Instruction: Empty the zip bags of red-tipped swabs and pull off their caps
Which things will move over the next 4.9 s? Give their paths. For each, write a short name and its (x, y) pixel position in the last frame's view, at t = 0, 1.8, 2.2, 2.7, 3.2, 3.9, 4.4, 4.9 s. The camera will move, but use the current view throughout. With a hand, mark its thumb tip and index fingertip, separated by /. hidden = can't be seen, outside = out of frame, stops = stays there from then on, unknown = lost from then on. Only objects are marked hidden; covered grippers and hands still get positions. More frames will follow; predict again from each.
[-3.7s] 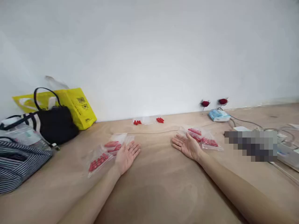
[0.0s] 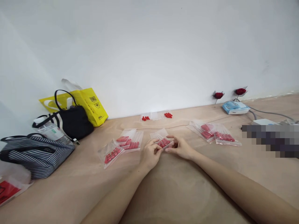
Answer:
clear zip bag of red-tipped swabs: (162, 141) (160, 145) (160, 144) (161, 146) stops
left hand: (161, 149)/(163, 151) (158, 145)/(162, 143) (156, 143)/(157, 148) (159, 149)/(158, 143) (159, 153)/(157, 148) stops

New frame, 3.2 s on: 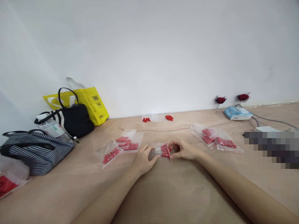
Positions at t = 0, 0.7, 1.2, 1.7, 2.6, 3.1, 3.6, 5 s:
pair of red-tipped swabs: hidden hidden (167, 152) (167, 149) (182, 136) (182, 135) (175, 138) (175, 138)
right hand: (171, 158)/(168, 151) (171, 158)/(169, 152) (171, 161)/(169, 152) (166, 156)/(166, 148) (187, 139)/(183, 138) (185, 144)/(179, 142) (172, 151)/(167, 148) (169, 155)/(169, 151)

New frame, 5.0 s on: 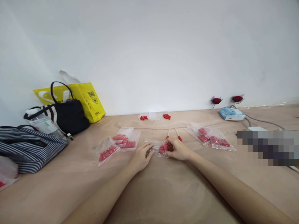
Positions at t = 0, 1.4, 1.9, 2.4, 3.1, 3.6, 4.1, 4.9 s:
clear zip bag of red-tipped swabs: (159, 149) (160, 150) (160, 149) (160, 148) (164, 151) (164, 151) (164, 151) (161, 151)
bunch of red-tipped swabs: (164, 148) (180, 144) (192, 130) (176, 135) (178, 137) (179, 137) (179, 137) (181, 135)
left hand: (154, 151)/(154, 146) (153, 151)/(154, 147) (153, 152)/(154, 147) (156, 148)/(157, 143) (173, 138)/(171, 142) (174, 141)/(175, 139) (172, 140)/(173, 138) (153, 152)/(153, 149)
right hand: (166, 154)/(166, 149) (176, 149)/(175, 146) (186, 130)/(186, 129) (176, 137)/(174, 138) (178, 133)/(178, 134) (179, 133)/(178, 133) (177, 133)/(178, 136) (177, 136)/(180, 136)

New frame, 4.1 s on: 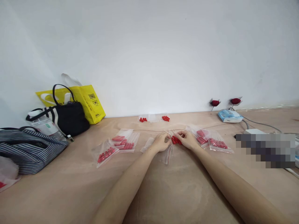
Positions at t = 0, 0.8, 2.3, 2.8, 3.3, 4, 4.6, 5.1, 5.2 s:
clear zip bag of red-tipped swabs: (163, 154) (159, 153) (189, 131) (189, 131) (189, 131) (200, 129) stops
clear zip bag of red-tipped swabs: (218, 143) (218, 143) (220, 144) (198, 144) (163, 163) (163, 162) (161, 159) (162, 155) (162, 155)
left hand: (171, 141)/(171, 140) (151, 154)/(151, 151) (149, 151)/(152, 151) (149, 146)/(149, 141) (156, 162)/(161, 151) (157, 163)/(160, 152) (160, 168)/(163, 153) (159, 154)/(164, 148) (161, 150)/(167, 147)
right hand: (176, 135)/(176, 138) (175, 138)/(178, 138) (212, 136)/(219, 137) (190, 135)/(189, 131) (166, 146)/(165, 140) (208, 128)/(212, 125) (171, 153)/(174, 157) (164, 154)/(170, 156) (163, 154)/(170, 156)

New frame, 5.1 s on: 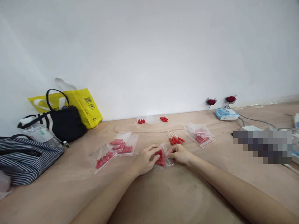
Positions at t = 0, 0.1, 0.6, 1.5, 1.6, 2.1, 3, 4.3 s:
left hand: (159, 156)/(163, 149) (160, 152)/(166, 148) (163, 152)/(167, 155) (162, 151)/(165, 154) (162, 150)/(165, 154) (165, 152)/(166, 158) (163, 152)/(167, 156) (161, 151)/(165, 149)
right hand: (164, 156)/(169, 157) (163, 156)/(169, 157) (162, 159)/(170, 160) (163, 162)/(172, 162) (164, 164)/(172, 162) (164, 156)/(170, 160) (165, 155)/(169, 158) (169, 155)/(168, 155)

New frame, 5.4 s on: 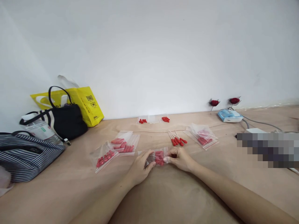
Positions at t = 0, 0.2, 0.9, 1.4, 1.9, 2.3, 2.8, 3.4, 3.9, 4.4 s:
clear zip bag of red-tipped swabs: (158, 157) (158, 158) (159, 159) (155, 156) (155, 155) (155, 155) (159, 159) (159, 161) (160, 162) (161, 164)
pair of red-tipped swabs: hidden hidden (163, 157) (173, 151) (173, 140) (170, 141) stops
bunch of red-tipped swabs: hidden hidden hidden (155, 156) (154, 155) (154, 155) (158, 159) (159, 159) (161, 161) (164, 162)
right hand: (164, 160)/(162, 161) (163, 165)/(161, 161) (169, 162)/(168, 162) (175, 153)/(173, 152) (176, 140)/(172, 139) (172, 145)/(169, 147) (175, 157)/(170, 158) (165, 164)/(161, 161) (165, 170)/(161, 158) (169, 168)/(166, 164)

